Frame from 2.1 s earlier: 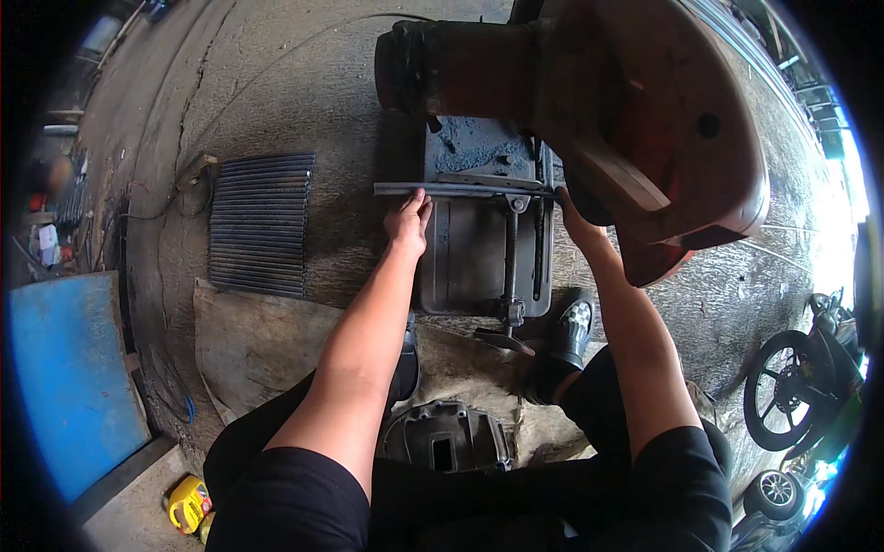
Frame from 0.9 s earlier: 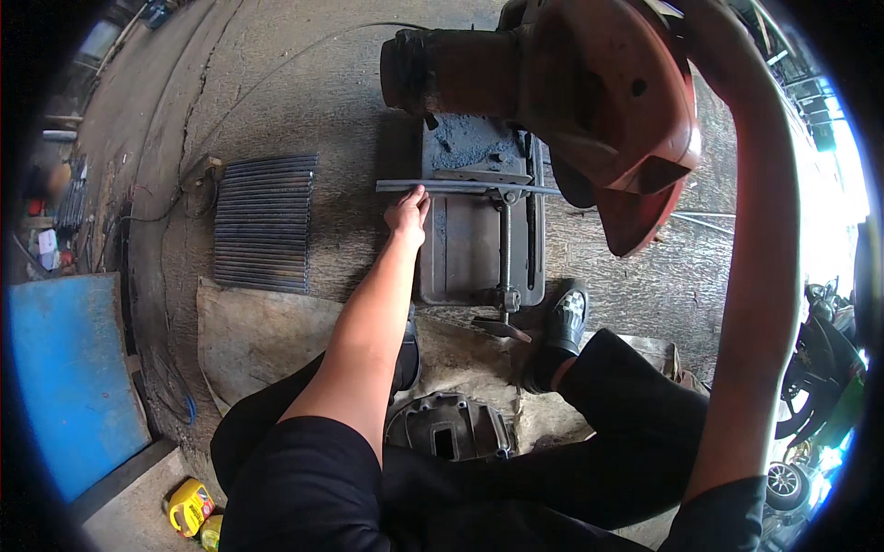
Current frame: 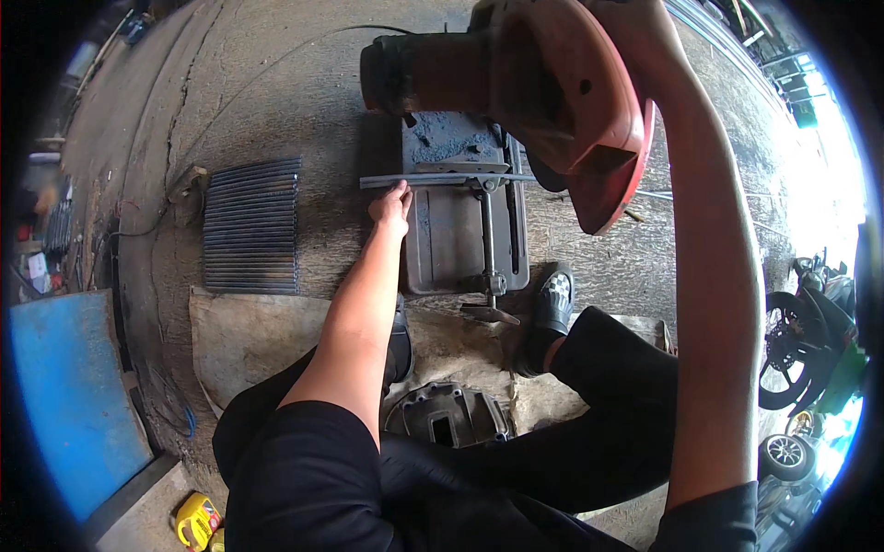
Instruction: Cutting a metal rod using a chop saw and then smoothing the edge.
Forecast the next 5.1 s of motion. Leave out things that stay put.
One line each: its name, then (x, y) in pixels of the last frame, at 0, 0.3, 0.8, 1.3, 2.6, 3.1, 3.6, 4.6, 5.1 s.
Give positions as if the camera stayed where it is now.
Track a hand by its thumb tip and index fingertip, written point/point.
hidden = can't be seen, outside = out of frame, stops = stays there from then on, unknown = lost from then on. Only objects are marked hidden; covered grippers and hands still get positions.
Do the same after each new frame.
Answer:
red chop saw: (546, 97) (511, 154) (495, 207) (491, 248) (492, 261) (496, 256) (495, 252) (491, 258) (496, 259)
long thin metal rods: (522, 178) (619, 189) (654, 198) hidden hidden (704, 221) (711, 228) hidden hidden
left hand: (404, 181)/(400, 183) (399, 181)/(397, 183) (404, 194)/(401, 176) (400, 193)/(403, 173) (397, 191)/(405, 172) (402, 198)/(402, 172) (400, 201)/(404, 173) (404, 195)/(404, 171) (401, 189)/(404, 168)
right hand: (580, 12)/(578, 10) (605, 80)/(603, 42) (584, 194)/(602, 155) (579, 204)/(601, 171) (581, 204)/(606, 176) (589, 187)/(613, 157) (588, 189)/(610, 160) (588, 204)/(588, 182) (590, 198)/(588, 184)

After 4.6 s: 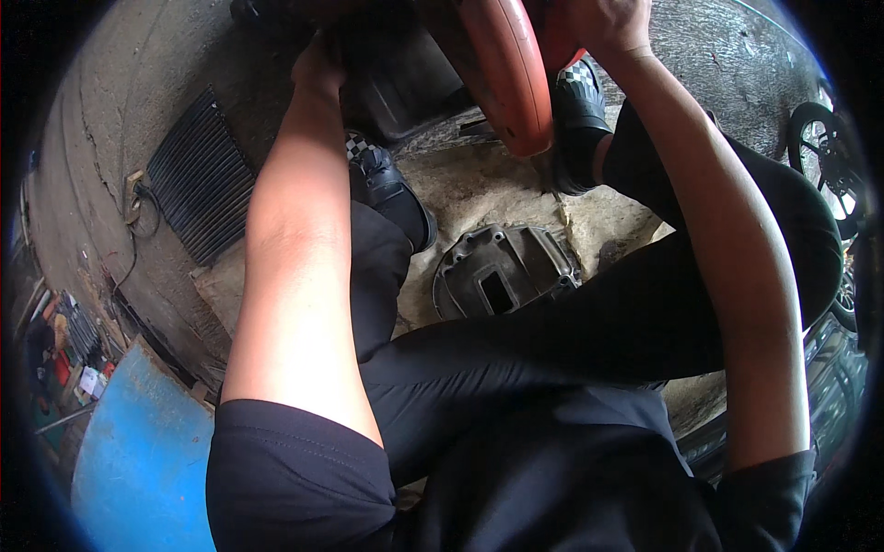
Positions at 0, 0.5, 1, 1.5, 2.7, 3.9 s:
red chop saw: (463, 52) (473, 53) (454, 46) (446, 35) (462, 42) (456, 27)

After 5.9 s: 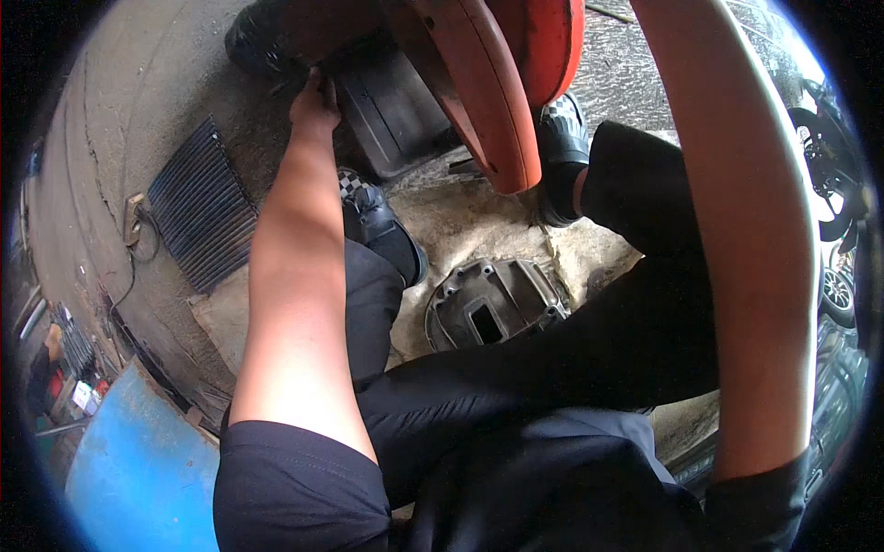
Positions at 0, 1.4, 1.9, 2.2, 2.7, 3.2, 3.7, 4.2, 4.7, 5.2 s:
red chop saw: (449, 69) hidden hidden hidden (435, 48) (408, 16) outside outside outside outside
long thin metal rods: hidden hidden hidden (613, 15) outside outside stops
metal vise crank handle: (466, 167) (466, 167) (466, 167) (466, 167) (466, 167) (466, 167) (466, 167) (478, 154) (487, 153) (498, 151)
left hand: (327, 83)/(317, 73) (334, 87)/(324, 75) (338, 83)/(330, 62) (334, 98)/(330, 70) (314, 122)/(302, 108) (228, 166)/(228, 175) (517, 61)/(534, 8) (510, 74)/(531, 50) (537, 70)/(547, 56) (528, 70)/(542, 62)

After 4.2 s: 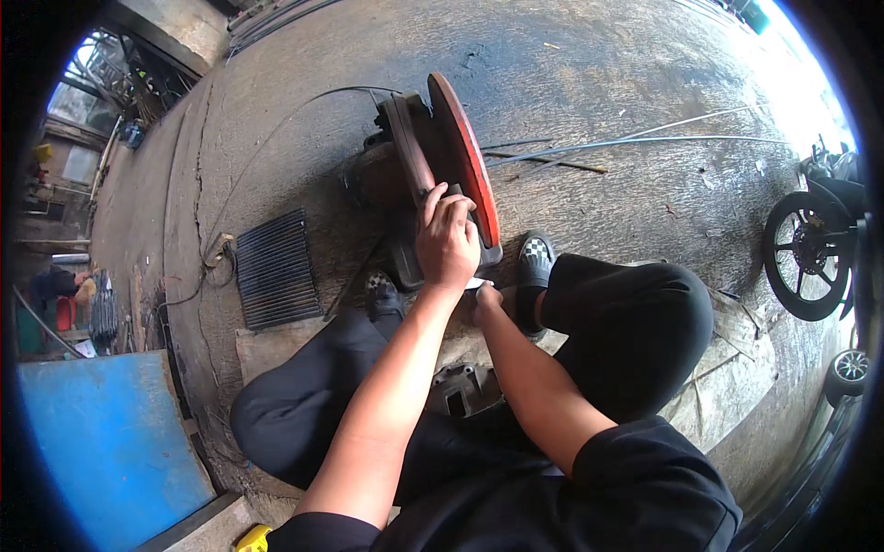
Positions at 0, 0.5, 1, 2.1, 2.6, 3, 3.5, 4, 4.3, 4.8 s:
right hand: (483, 281)/(475, 284) (475, 289)/(487, 283) (470, 291)/(480, 277) (465, 291)/(479, 273) (467, 281)/(470, 282) stops

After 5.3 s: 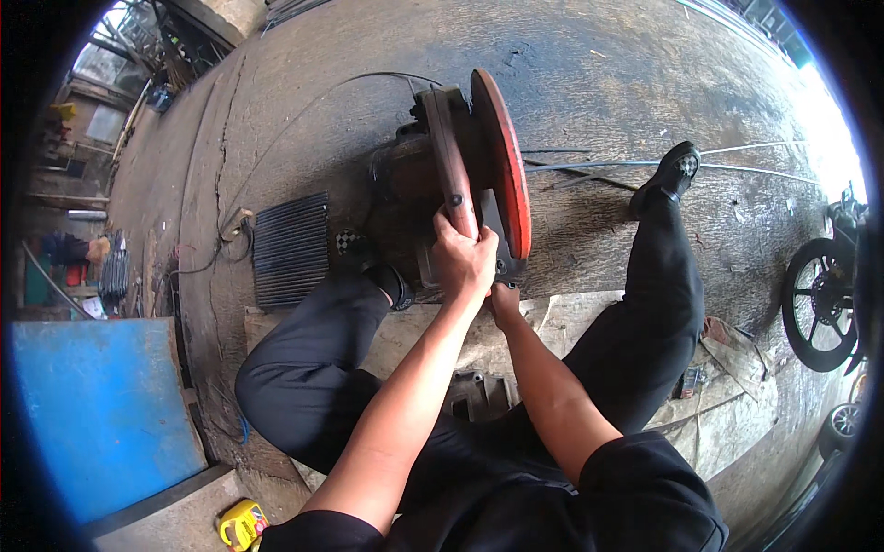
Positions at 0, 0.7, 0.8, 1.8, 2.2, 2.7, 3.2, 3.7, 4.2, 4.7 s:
red chop saw: (460, 172) (460, 160) (460, 159) (453, 138) (459, 144) (453, 149) (461, 160) (462, 170) stops
left hand: (482, 227)/(454, 214) (473, 197)/(445, 180) (473, 191)/(445, 178) (459, 132)/(445, 127) (461, 144)/(438, 136) (486, 197)/(427, 149) (484, 223)/(436, 177) (485, 228)/(439, 193) (485, 232)/(453, 207) (488, 239)/(462, 215)
right hand: (490, 279)/(487, 280) (490, 282)/(490, 284) (490, 283)/(490, 284) (537, 267)/(545, 260) (508, 124)/(524, 99) (508, 179)/(524, 137) (512, 204)/(528, 161) (513, 210)/(528, 169) (512, 216)/(528, 176) (514, 220)/(529, 180)

